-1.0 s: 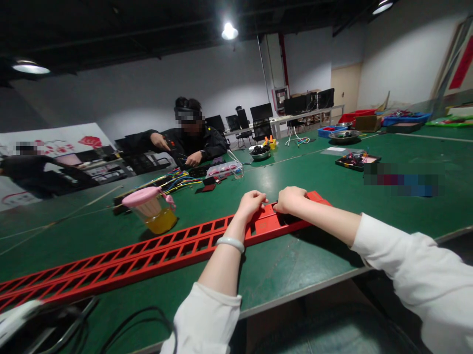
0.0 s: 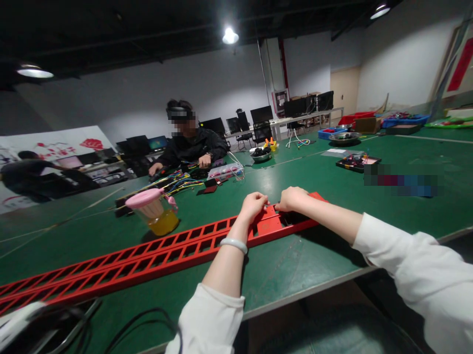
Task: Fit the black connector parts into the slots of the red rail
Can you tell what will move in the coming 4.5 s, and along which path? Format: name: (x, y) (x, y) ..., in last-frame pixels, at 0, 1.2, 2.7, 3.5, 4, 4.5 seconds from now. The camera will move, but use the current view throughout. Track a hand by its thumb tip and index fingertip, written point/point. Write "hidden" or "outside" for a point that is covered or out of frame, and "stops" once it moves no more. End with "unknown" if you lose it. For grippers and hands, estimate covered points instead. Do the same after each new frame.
bunch of black connector parts: (287, 213) (287, 224) hidden (334, 184) stops
right hand: (273, 208)/(285, 201) (282, 214)/(289, 209) (317, 184)/(323, 180) (284, 201)/(293, 193) (285, 182)/(291, 180) (336, 174)/(347, 170)

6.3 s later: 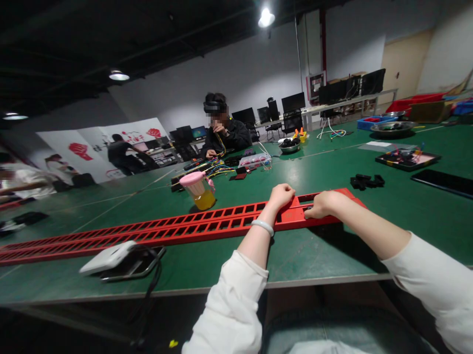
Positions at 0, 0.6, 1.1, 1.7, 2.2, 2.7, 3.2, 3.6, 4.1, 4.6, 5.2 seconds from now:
bunch of black connector parts: hidden (316, 217) (318, 215) (365, 178) (384, 191) (389, 193) (393, 190) (397, 186) stops
left hand: (294, 192)/(294, 195) (294, 193)/(294, 196) (294, 193)/(294, 196) (293, 188)/(292, 192) (293, 187)/(292, 191) (293, 187)/(292, 191) (293, 187)/(292, 190) (293, 184)/(292, 188) (291, 187)/(293, 186) (292, 189)/(296, 190) (294, 190)/(297, 194)

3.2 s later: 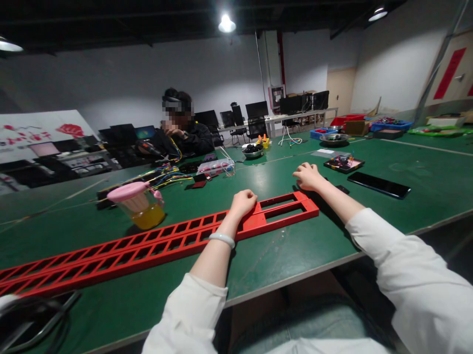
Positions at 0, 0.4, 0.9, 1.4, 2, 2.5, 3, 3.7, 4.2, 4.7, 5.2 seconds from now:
small black connector: hidden hidden hidden (302, 184) (304, 185) (278, 184) (268, 201) (264, 204) stops
right hand: (298, 178)/(295, 175) (300, 186)/(302, 186) (300, 186)/(301, 187) (305, 189)/(302, 186) (308, 188)/(301, 183) (282, 191)/(272, 179) (269, 208)/(260, 199) stops

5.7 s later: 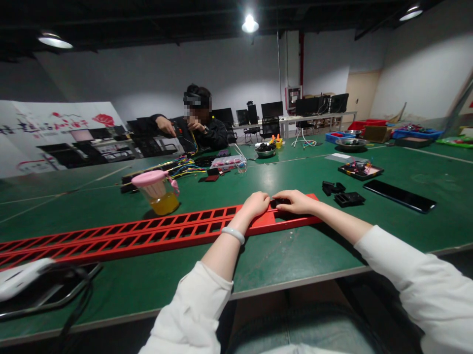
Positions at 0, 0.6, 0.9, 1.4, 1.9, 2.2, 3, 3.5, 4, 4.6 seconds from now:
right hand: (279, 208)/(271, 200) (276, 197)/(278, 194) (275, 198)/(276, 195) (276, 199)/(277, 201) (281, 196)/(281, 193) (320, 183)/(318, 180) (328, 183)/(323, 183) (309, 176)/(301, 169) (279, 206)/(279, 194) (277, 207)/(276, 200)

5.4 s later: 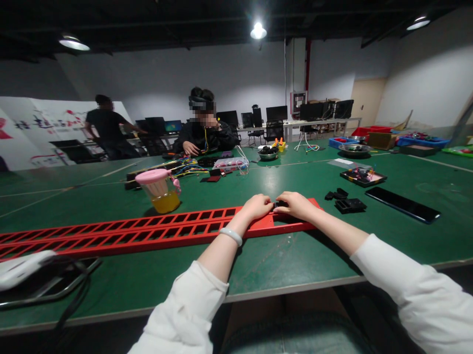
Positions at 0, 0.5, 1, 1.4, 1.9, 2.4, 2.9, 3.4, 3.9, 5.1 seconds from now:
right hand: (275, 211)/(276, 203) (278, 201)/(279, 204) (279, 204)/(281, 207) (314, 193)/(313, 191) (325, 196)/(328, 193) (325, 194)/(325, 193) (318, 187)/(313, 185) (292, 203)/(281, 201) (286, 207)/(283, 202) (290, 209)/(284, 208)

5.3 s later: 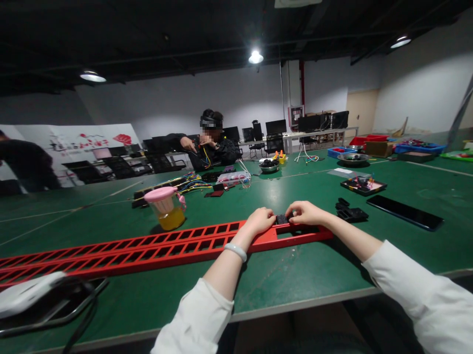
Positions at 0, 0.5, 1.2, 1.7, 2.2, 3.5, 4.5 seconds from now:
right hand: (293, 220)/(287, 218) (292, 221)/(284, 218) (292, 222)/(283, 219) (291, 223)/(283, 221) (319, 194)/(318, 191) (296, 217)/(291, 210) (296, 222)/(288, 212)

